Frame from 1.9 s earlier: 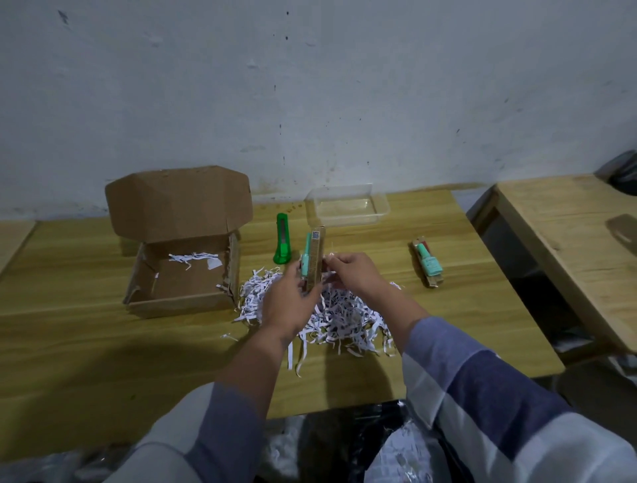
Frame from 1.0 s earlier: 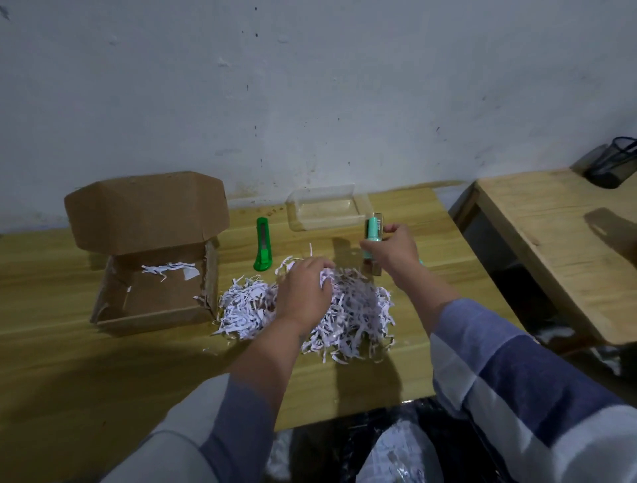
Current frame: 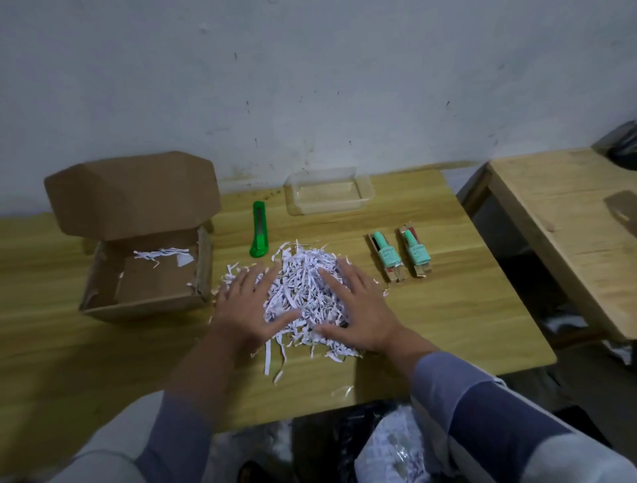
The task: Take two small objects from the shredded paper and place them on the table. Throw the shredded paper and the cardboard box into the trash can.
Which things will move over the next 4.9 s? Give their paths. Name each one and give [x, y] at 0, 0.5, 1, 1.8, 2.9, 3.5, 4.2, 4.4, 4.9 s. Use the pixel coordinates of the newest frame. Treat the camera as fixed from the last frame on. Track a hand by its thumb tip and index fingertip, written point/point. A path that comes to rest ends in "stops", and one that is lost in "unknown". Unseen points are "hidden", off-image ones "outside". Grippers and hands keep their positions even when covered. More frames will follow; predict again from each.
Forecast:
pile of white shredded paper: [302, 294] [300, 288] [380, 262] [449, 456] [425, 466] [387, 470] stops
small bunch of white paper scraps: hidden hidden [289, 268] [289, 268] [289, 268] [289, 268] [289, 268] [291, 273] [280, 256]
left hand: [299, 312]/[279, 259] [288, 316]/[288, 271] [357, 311]/[369, 256] outside/[466, 451] outside/[451, 457] [372, 401]/[378, 383] [262, 327]/[259, 296] [274, 306]/[279, 281] [234, 315]/[232, 287]
right hand: [314, 325]/[320, 265] [309, 301]/[304, 275] [393, 305]/[391, 270] outside/[480, 472] outside/[468, 472] [444, 393]/[425, 374] [299, 311]/[306, 283] [311, 306]/[302, 279] [258, 300]/[269, 275]

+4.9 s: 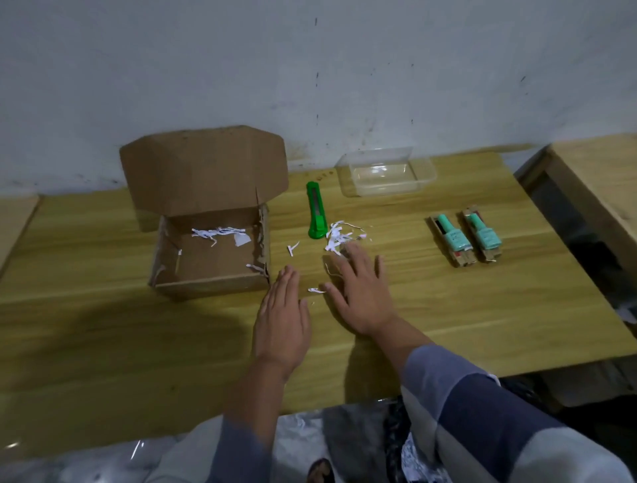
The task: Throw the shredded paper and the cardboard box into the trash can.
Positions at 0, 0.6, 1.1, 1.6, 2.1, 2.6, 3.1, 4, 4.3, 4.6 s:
small bunch of white paper scraps: [340, 239] [356, 249] [379, 234] [353, 231] [332, 276] [350, 282] [357, 276] [368, 265] [375, 290] [363, 290]
right hand: [326, 282]/[331, 257] [315, 300]/[316, 278] [359, 253]/[370, 234] [342, 233]/[345, 219] [322, 285]/[327, 280] [330, 273]/[328, 253] [347, 293]/[351, 289] [367, 262]/[363, 258] [369, 298]/[370, 281] [349, 291]/[351, 264]

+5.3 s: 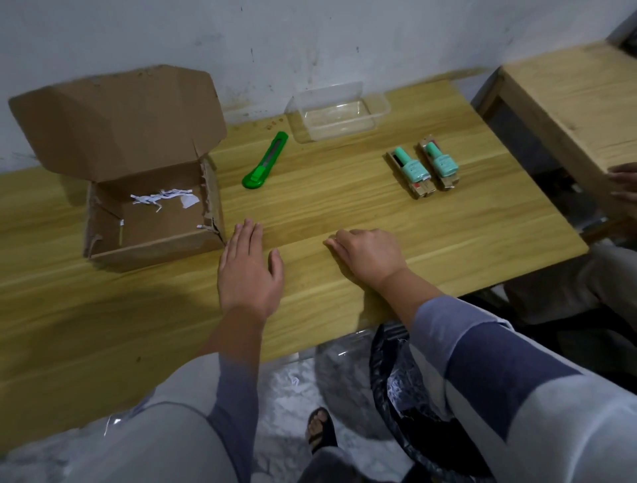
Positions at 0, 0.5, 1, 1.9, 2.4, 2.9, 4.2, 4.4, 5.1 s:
open brown cardboard box: [139, 177] [139, 177] [139, 177] [139, 177] [139, 177] [182, 178] [263, 161] [333, 188] [465, 340]
left hand: [272, 249]/[256, 224] [377, 245]/[373, 218] [475, 277]/[463, 242] [475, 285]/[463, 249] [328, 269]/[328, 250] [76, 231]/[79, 225] [200, 247]/[181, 208] [317, 300]/[293, 257] [486, 441]/[470, 404]
right hand: [330, 239]/[342, 244] [471, 246]/[480, 267] [518, 345]/[526, 344] [556, 321]/[545, 326] [418, 251]/[402, 254] [194, 189]/[194, 185] [334, 200]/[320, 166] [450, 246]/[432, 207] [584, 415]/[566, 381]

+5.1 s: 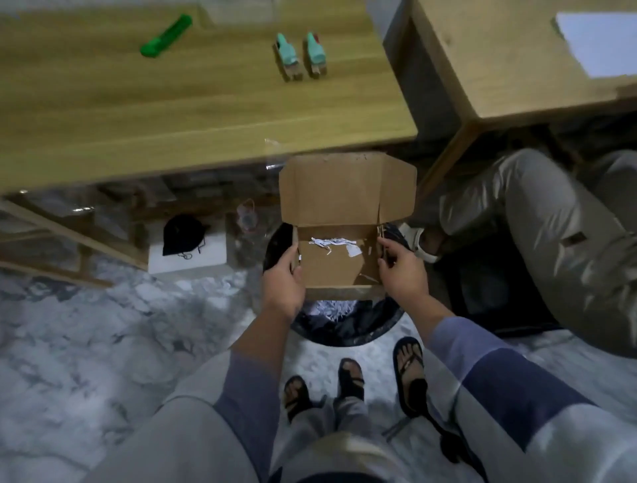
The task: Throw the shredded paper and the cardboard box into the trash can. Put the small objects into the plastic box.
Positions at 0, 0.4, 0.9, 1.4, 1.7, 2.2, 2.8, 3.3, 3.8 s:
mint green bottle in cardboard sleeve: [288, 55] [288, 55] [288, 55] [288, 55] [288, 55] [288, 55] [286, 49] outside outside
mint green bottle in cardboard sleeve: [316, 54] [316, 54] [316, 54] [316, 54] [316, 54] [316, 54] [307, 40] outside outside
open brown cardboard box: [340, 229] [335, 277] [336, 273] [334, 281] [334, 281] [334, 281] [334, 281] [334, 281] hidden
left hand: [297, 265]/[295, 243] [316, 290]/[318, 286] [327, 288]/[327, 284] [321, 196]/[326, 193] [262, 140]/[269, 137] [181, 86]/[187, 80] [191, 80]/[195, 62] [195, 41]/[189, 23] [221, 4]/outside
right hand: [382, 259]/[378, 236] [367, 290]/[362, 280] [357, 289]/[352, 282] [366, 199]/[359, 194] [345, 126]/[339, 124] [280, 66]/[297, 54] [277, 55]/[311, 31] [273, 4]/outside [240, 2]/outside

